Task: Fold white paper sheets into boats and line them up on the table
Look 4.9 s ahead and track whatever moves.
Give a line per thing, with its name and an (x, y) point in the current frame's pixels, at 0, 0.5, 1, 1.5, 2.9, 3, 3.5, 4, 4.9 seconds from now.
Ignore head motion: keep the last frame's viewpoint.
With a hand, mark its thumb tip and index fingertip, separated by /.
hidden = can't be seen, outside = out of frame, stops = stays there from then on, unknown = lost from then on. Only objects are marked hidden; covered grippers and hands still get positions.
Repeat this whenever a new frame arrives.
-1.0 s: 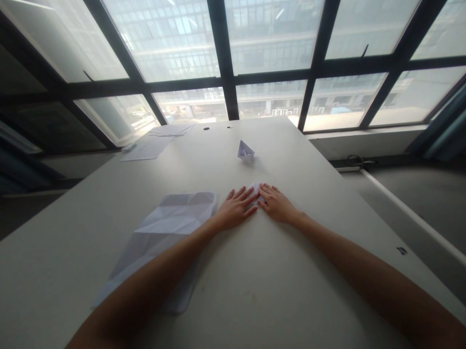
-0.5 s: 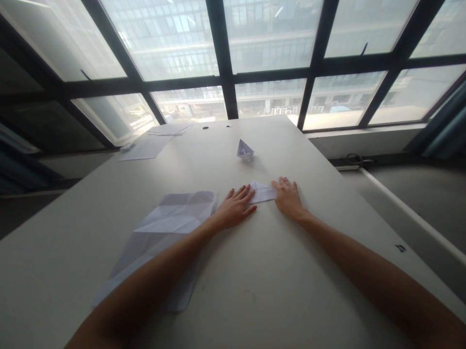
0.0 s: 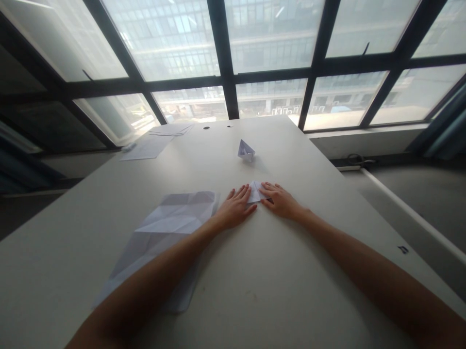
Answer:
white paper sheet folded into a boat: (256, 192) (255, 193) (256, 193) (260, 188) (253, 198) (252, 198) (255, 201) stops
left hand: (256, 206)/(252, 187) (255, 204)/(252, 187) (253, 202)/(252, 187) (247, 192)/(250, 184) (241, 195)/(251, 183) (242, 192)/(250, 182) (255, 205)/(255, 189) (251, 202)/(254, 190) (243, 204)/(253, 197)
right hand: (262, 200)/(258, 189) (262, 200)/(257, 189) (262, 200)/(255, 191) (272, 184)/(275, 169) (267, 197)/(252, 189) (266, 198)/(251, 190) (259, 204)/(253, 188) (271, 188)/(267, 179) (267, 198)/(257, 190)

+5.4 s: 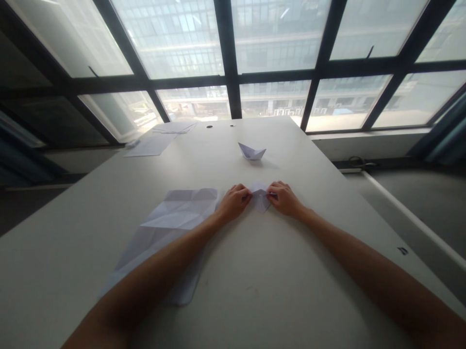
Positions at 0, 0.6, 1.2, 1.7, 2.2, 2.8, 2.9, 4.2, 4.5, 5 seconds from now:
white paper sheet folded into a boat: (259, 197) (260, 201) (262, 202) (263, 199) (263, 198) (262, 198) (263, 197) (257, 189) (257, 187) (258, 194)
left hand: (251, 196)/(252, 198) (249, 196)/(251, 190) (260, 209)/(260, 189) (259, 207)/(256, 188) (259, 208)/(256, 188) (255, 202)/(257, 193) (254, 202)/(257, 193) (252, 193)/(249, 180) (250, 190)/(251, 185) (248, 202)/(257, 191)
right hand: (269, 196)/(265, 197) (271, 192)/(269, 188) (262, 199)/(258, 187) (275, 191)/(273, 180) (268, 192)/(264, 186) (268, 193)/(268, 188) (269, 193)/(271, 187) (265, 190)/(265, 181) (266, 187)/(267, 187) (271, 194)/(261, 195)

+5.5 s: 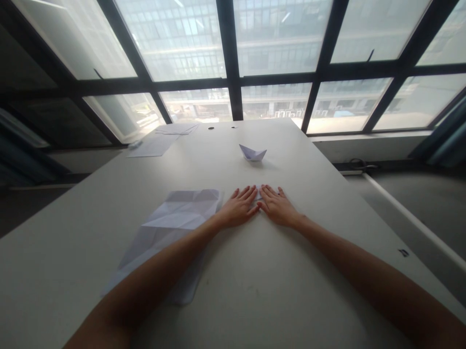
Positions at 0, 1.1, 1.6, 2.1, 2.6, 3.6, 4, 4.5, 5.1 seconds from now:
white paper sheet folded into a boat: (259, 195) (260, 193) (256, 199) (256, 193) (258, 196) (258, 210) (256, 200) (254, 188) (251, 181)
left hand: (259, 208)/(260, 190) (253, 198)/(253, 193) (249, 195)/(255, 189) (255, 194)/(253, 188) (258, 202)/(256, 182) (259, 197)/(253, 210) (252, 187)/(254, 196) (234, 177)/(240, 175) (240, 180)/(241, 178)
right hand: (259, 203)/(258, 190) (264, 197)/(261, 189) (263, 196)/(255, 190) (260, 203)/(252, 192) (260, 197)/(260, 186) (260, 198)/(270, 206) (266, 190)/(271, 200) (274, 182)/(273, 188) (272, 186)/(276, 185)

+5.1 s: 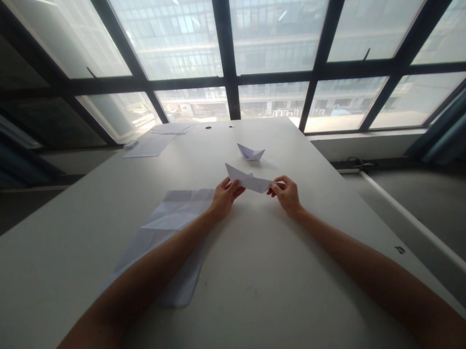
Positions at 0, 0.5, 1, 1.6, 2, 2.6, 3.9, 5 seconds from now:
white paper sheet folded into a boat: (249, 180) (246, 185) (252, 203) (252, 195) (247, 192) (249, 196) (241, 183) (248, 187)
left hand: (237, 180)/(239, 177) (250, 194)/(251, 189) (243, 183)/(245, 186) (255, 195)/(255, 196) (248, 188)/(248, 189) (232, 176)/(233, 178) (236, 180)/(235, 180) (239, 180)/(241, 182)
right hand: (270, 184)/(273, 184) (255, 200)/(261, 205) (257, 212)/(263, 215) (253, 205)/(261, 211) (253, 208)/(256, 213) (259, 210)/(265, 217) (274, 178)/(268, 194) (261, 198)/(266, 204)

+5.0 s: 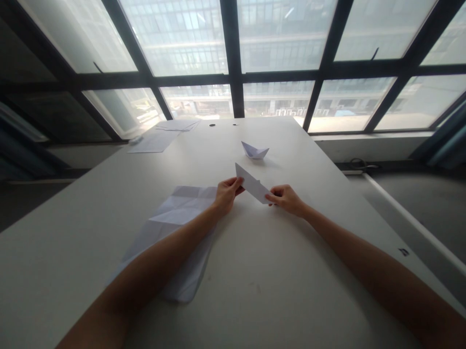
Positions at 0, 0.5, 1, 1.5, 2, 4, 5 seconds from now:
white paper sheet folded into a boat: (253, 185) (254, 182) (260, 196) (260, 196) (262, 196) (273, 149) (273, 149)
left hand: (244, 178)/(245, 179) (250, 181)/(242, 172) (256, 190)/(256, 174) (259, 197)/(259, 196) (255, 199)/(260, 196) (250, 193)/(254, 182) (250, 191)/(253, 180)
right hand: (265, 196)/(270, 202) (267, 195)/(269, 199) (262, 197)/(266, 201) (268, 194)/(273, 197) (269, 196)/(271, 192) (285, 148)/(286, 146) (256, 158)/(256, 157)

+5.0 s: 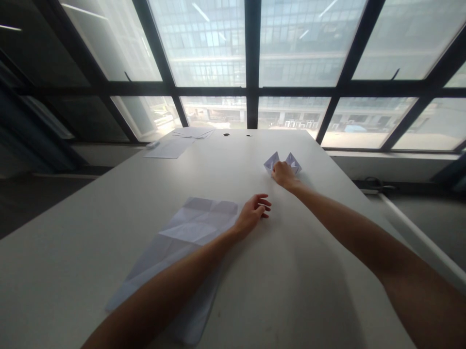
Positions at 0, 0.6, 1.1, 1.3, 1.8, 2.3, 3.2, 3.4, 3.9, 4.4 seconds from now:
right hand: (271, 172)/(272, 171) (290, 177)/(295, 172) (280, 181)/(282, 179) (283, 174)/(287, 169) (275, 177)/(275, 180) (277, 178)/(278, 180) (287, 174)/(293, 175) (290, 174)/(300, 171) (293, 170)/(293, 170) (300, 166)/(300, 164)

